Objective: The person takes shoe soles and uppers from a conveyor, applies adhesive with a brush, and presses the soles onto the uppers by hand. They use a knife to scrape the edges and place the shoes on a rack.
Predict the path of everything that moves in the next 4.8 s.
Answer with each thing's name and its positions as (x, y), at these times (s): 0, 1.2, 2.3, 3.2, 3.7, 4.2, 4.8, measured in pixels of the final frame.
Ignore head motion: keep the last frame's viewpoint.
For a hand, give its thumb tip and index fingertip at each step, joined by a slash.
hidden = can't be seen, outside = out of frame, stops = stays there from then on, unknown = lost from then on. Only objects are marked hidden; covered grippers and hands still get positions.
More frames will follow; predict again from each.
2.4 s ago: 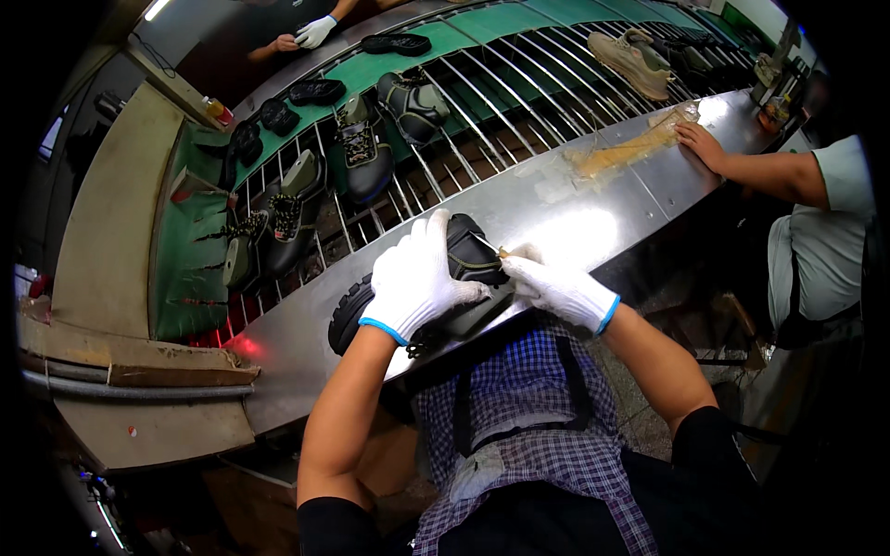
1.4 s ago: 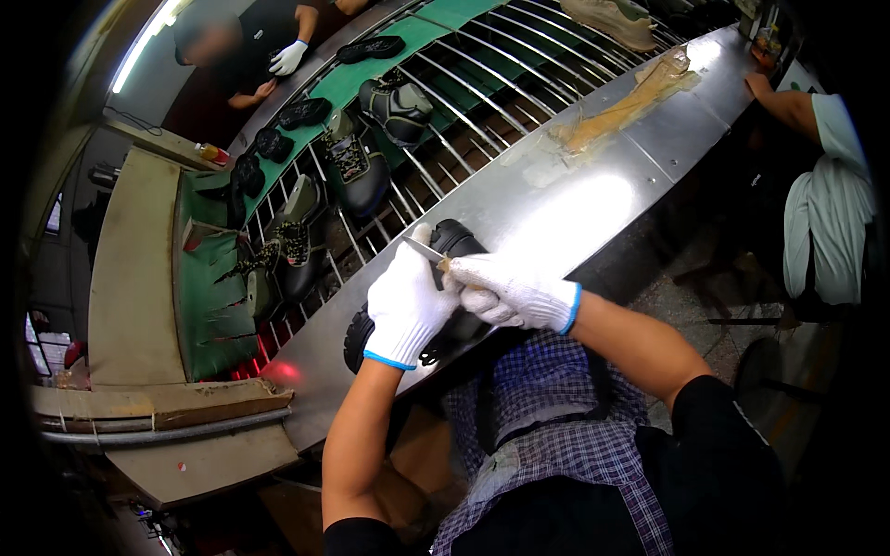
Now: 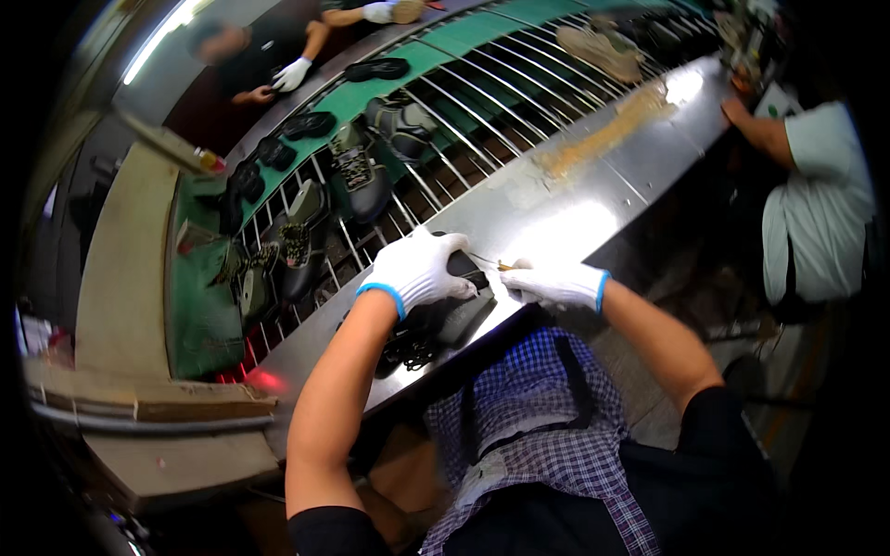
black safety shoe with sole: (431, 309) (436, 303) (438, 304) (451, 356) (462, 391) (457, 388) (466, 339)
wooden-handled knife: (501, 265) (456, 271) (486, 266) (562, 199) stops
left hand: (471, 293)/(460, 241) (439, 296)/(410, 276) (434, 282)/(418, 276) (348, 293)/(369, 304) (379, 286)/(404, 300) (354, 315)/(385, 310) (329, 279)/(374, 261)
right hand: (504, 277)/(520, 294) (472, 279)/(481, 284) (496, 282)/(505, 258) (491, 346)/(502, 339) (466, 369)/(488, 380) (453, 384)/(450, 354) (510, 339)/(452, 332)

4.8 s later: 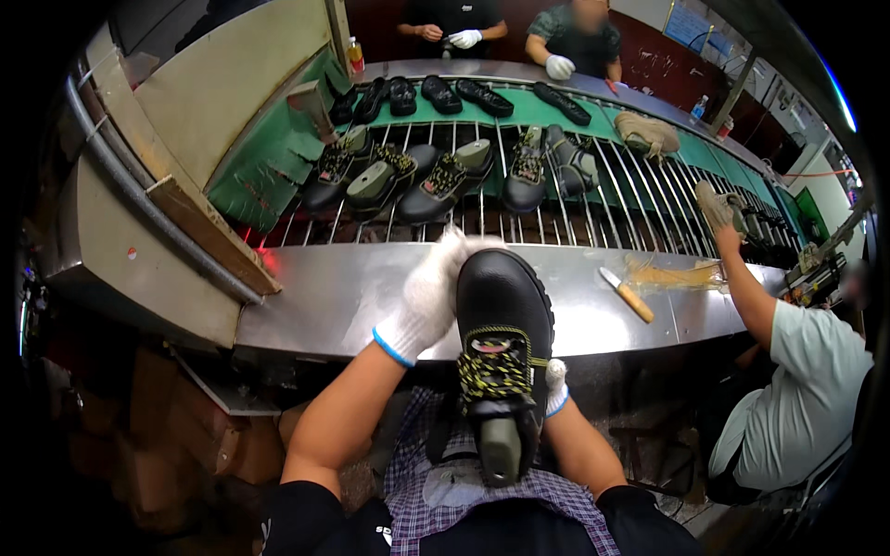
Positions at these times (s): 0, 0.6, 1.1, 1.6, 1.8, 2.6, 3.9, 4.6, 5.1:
black safety shoe with sole: (501, 354) (483, 363) (655, 222) (663, 219) stops
black rubber sole: (370, 101) (370, 101) (370, 101) (370, 101) (370, 101) (390, 92) (423, 102) (406, 297) (307, 279)
black rubber sole: (402, 96) (402, 96) (402, 96) (402, 96) (402, 96) (402, 96) (442, 83) (468, 296) (442, 282)
left hand: (450, 231)/(495, 245) (446, 253)/(466, 257) (403, 295)/(406, 285) (405, 299)/(404, 288) (398, 292)/(396, 278) (382, 118)/(378, 115) (441, 93)/(429, 96) (415, 367)/(427, 346) (330, 319)/(321, 284)
right hand: (544, 373)/(491, 342) (518, 379)/(488, 352) (666, 215)/(665, 216) (502, 251)/(504, 251) (468, 243)/(471, 242) (448, 270)/(449, 267) (447, 263)/(444, 255) (470, 312)/(484, 293) (454, 297)/(474, 267)

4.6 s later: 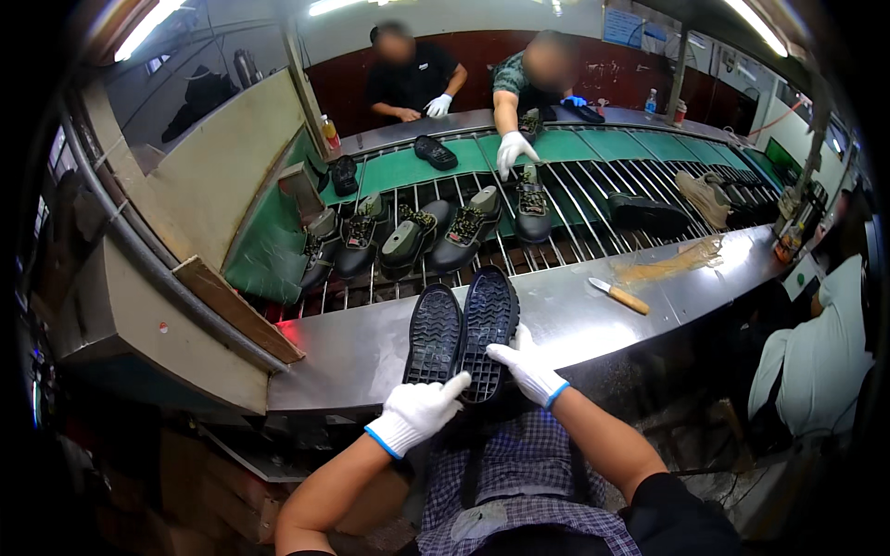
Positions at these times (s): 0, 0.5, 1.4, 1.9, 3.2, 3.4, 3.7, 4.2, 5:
black rubber sole: (434, 341) (339, 341) (352, 350) stops
black rubber sole: (487, 331) (460, 325) (427, 339) (426, 339) (462, 316) (443, 331) (446, 329) (446, 329) (484, 332)
black shoe upper with yellow laces: (466, 231) (466, 231) (466, 231) (466, 231) (575, 184) (567, 226) (611, 319) (610, 346) (583, 381)
left hand: (454, 403)/(460, 382) (366, 375)/(353, 345) (427, 360)/(410, 348) (424, 363)/(409, 350) (457, 335)/(445, 328) (471, 341)/(437, 311) (560, 382)/(547, 304) (566, 367)/(563, 346) (458, 273)/(453, 245)
right hand: (492, 344)/(500, 326) (474, 335)/(486, 305) (393, 279)/(397, 260) (460, 304)/(458, 294) (560, 173)/(562, 160) (603, 186)/(597, 177) (669, 254)/(641, 223) (610, 307)/(570, 314) (616, 360)/(560, 376)

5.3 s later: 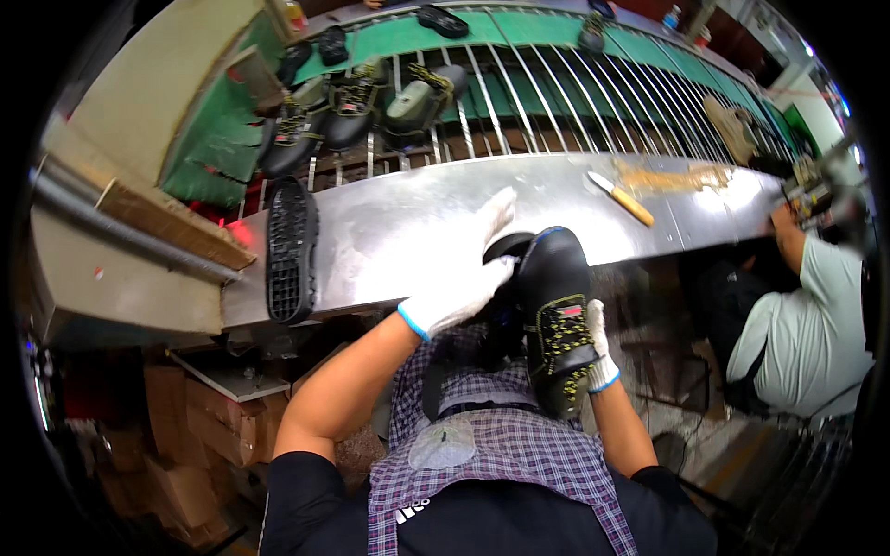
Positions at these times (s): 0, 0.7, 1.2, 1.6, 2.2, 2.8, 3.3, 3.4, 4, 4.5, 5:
black rubber sole: (503, 295) (519, 295) (509, 302) (508, 305) (498, 289) (512, 308) (505, 317) (506, 319) (473, 307) (493, 314) (498, 312)
black shoe upper with yellow laces: (558, 322) (546, 338) (540, 336) (543, 336) (523, 316) (533, 345) (532, 353) (531, 354) (456, 350) (468, 346) (467, 345)
left hand: (503, 265)/(506, 193) (544, 298)/(544, 239) (536, 320)/(544, 244) (535, 318)/(545, 247) (539, 275)/(532, 175) (475, 380)/(466, 309) (497, 338)/(508, 268) (505, 355)/(504, 274) (437, 303)/(435, 231) (451, 304)/(455, 258) (452, 294)/(456, 251)
right hand: (593, 297)/(540, 303) (572, 322)/(534, 322) (560, 326)/(526, 325) (565, 324)/(532, 324) (554, 314)/(518, 313) (577, 239)/(540, 206) (582, 261)/(539, 237) (584, 257)/(539, 235) (457, 328)/(479, 253) (499, 302)/(490, 268) (477, 263)/(480, 257)

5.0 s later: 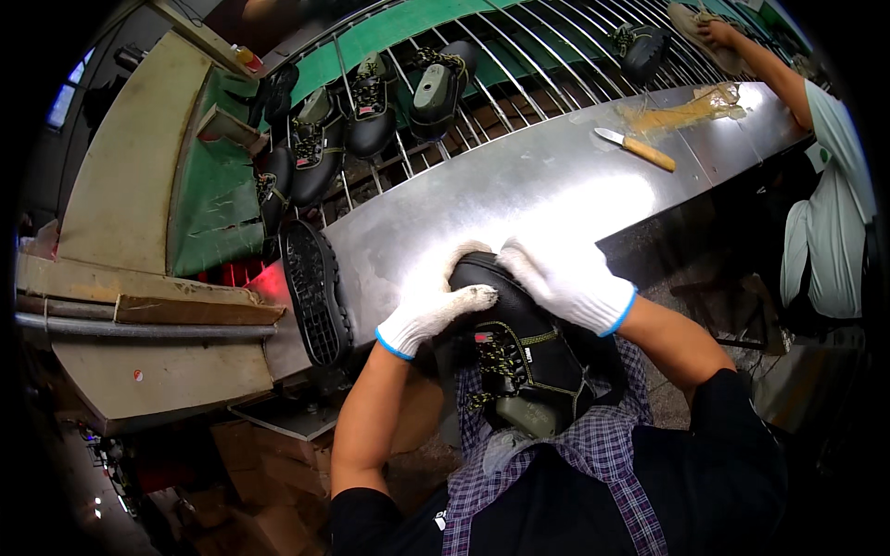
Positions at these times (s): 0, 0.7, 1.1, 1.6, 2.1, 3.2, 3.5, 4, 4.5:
black rubber sole: (542, 303) (560, 322) (560, 326) (551, 309) (581, 322) (559, 362) (568, 357) (548, 378) (553, 377)
black shoe upper with yellow laces: (517, 347) (528, 359) (531, 359) (520, 350) (542, 362) (551, 325) (564, 323) (538, 343) (537, 336)
left hand: (491, 299)/(485, 251) (514, 244)/(501, 255) (517, 240)/(499, 258) (463, 240)/(467, 234) (479, 245)/(484, 215) (539, 261)/(559, 275) (549, 248)/(561, 247) (520, 311)/(495, 268) (505, 316)/(475, 271)
right hand: (508, 263)/(511, 253) (544, 291)/(540, 265) (580, 350)/(558, 295) (570, 347)/(555, 291) (500, 272)/(479, 225) (572, 391)/(573, 311) (562, 367)/(560, 288) (536, 357)/(545, 285) (505, 332)/(497, 277)

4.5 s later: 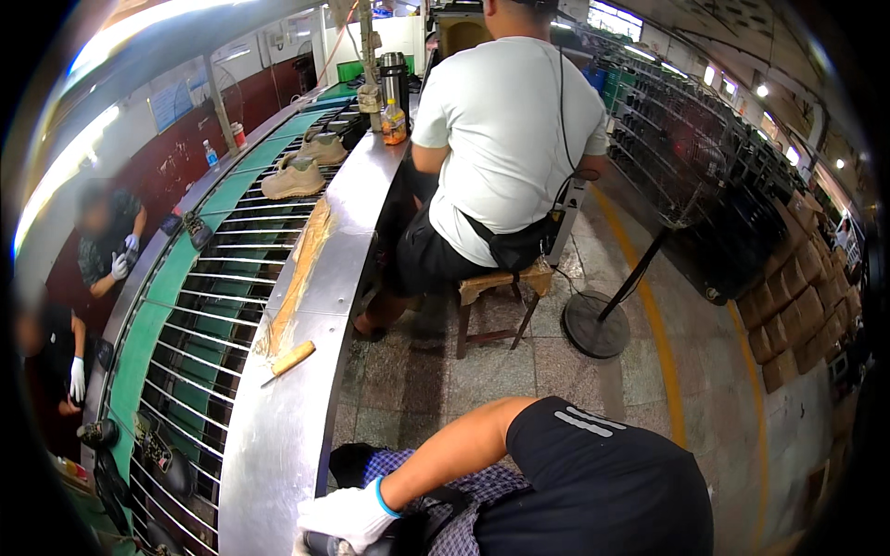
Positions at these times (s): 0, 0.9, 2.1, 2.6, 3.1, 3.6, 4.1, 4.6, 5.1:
wooden-handled knife: (288, 363) (288, 363) (288, 363) (288, 363) (288, 363) (304, 337) (319, 315) (249, 510) outside
black rubber sole: (393, 555) (384, 555) (374, 552) (375, 551) (393, 528) (243, 497) (242, 506) stops
black shoe upper with yellow laces: (355, 545) (334, 545) (341, 541) (347, 537) (356, 523) (269, 508) (272, 514) (263, 515) (264, 512)
left hand: (343, 543)/(300, 534) outside outside outside/(340, 553) (319, 553)/(293, 540) (285, 551)/outside outside (314, 544)/(238, 548) (292, 542)/(243, 551)
right hand: (351, 554)/(307, 530) outside/(368, 545) outside/(353, 537) outside/(327, 519) (412, 541)/(356, 507) (287, 383)/(269, 370) (326, 313)/(320, 301) (268, 502)/(264, 477) outside/(298, 551)

